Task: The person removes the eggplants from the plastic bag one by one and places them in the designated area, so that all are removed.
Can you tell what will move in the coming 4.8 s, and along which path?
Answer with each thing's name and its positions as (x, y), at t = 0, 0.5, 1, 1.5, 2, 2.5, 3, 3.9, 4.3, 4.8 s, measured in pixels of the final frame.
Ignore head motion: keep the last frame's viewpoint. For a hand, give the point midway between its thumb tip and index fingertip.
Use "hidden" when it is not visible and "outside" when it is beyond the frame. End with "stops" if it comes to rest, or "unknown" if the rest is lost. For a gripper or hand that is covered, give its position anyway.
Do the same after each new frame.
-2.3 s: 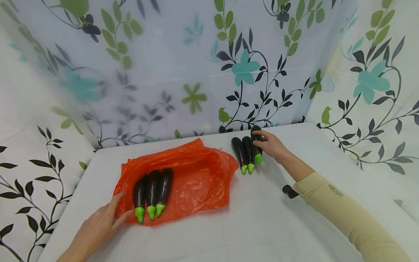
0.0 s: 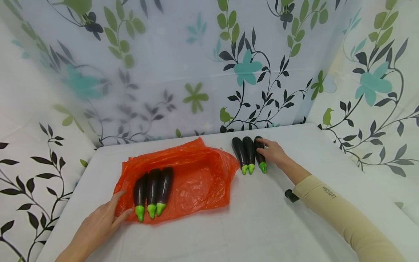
right hand: (254, 143) (255, 139) (248, 133) (230, 138) (212, 146) (194, 155) (182, 165) (164, 181) (161, 181) (160, 183)

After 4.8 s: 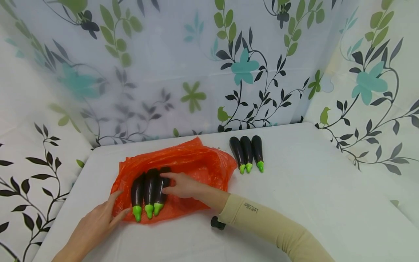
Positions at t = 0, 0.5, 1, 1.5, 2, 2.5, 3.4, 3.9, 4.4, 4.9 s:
dark purple eggplant with green stem: (162, 190) (162, 190) (163, 190) (169, 189) (177, 188) (186, 187) (209, 176) (232, 153) (250, 138) (262, 140)
right hand: (158, 183) (156, 187) (157, 186) (162, 183) (168, 183) (177, 182) (204, 171) (228, 149) (247, 133) (258, 135)

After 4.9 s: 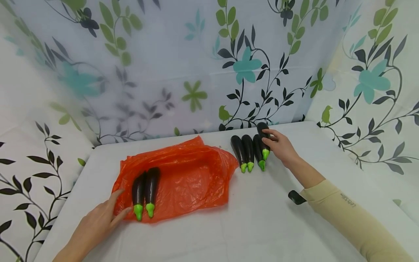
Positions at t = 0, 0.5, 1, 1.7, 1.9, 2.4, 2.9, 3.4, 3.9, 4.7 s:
dark purple eggplant with green stem: (264, 140) (269, 147) (270, 150) stops
right hand: (259, 135) (265, 141) (264, 144) (263, 145) (263, 145) (264, 144) (265, 138) (261, 129) (245, 132) (220, 143)

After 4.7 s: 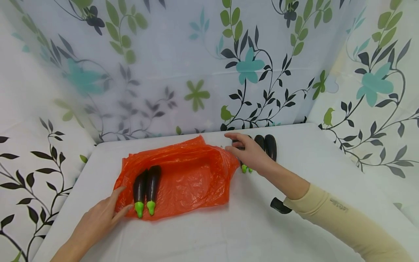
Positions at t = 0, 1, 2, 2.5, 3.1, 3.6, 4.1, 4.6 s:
right hand: (222, 142) (196, 158) (164, 176) (153, 183) (148, 188) (146, 191) (145, 194) (146, 190)

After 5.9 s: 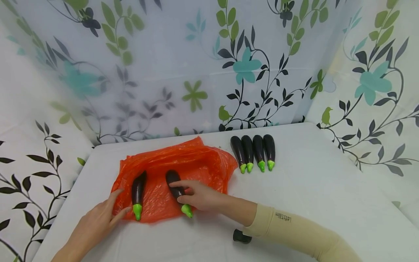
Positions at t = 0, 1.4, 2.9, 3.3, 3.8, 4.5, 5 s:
dark purple eggplant with green stem: (179, 193) (221, 180) (254, 178) (259, 179) (260, 182) (259, 187) (257, 187)
right hand: (170, 193) (216, 177) (247, 172) (251, 172) (252, 174) (249, 181) (248, 182)

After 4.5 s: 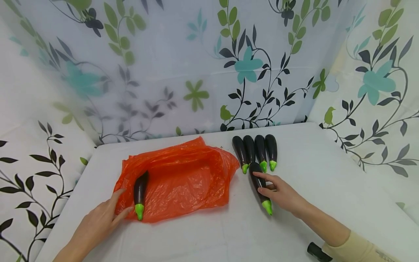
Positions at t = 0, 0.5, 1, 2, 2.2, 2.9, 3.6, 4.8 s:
right hand: (251, 181) (250, 182) (252, 183) (254, 179) (256, 175) (255, 164) (246, 162) (205, 166)

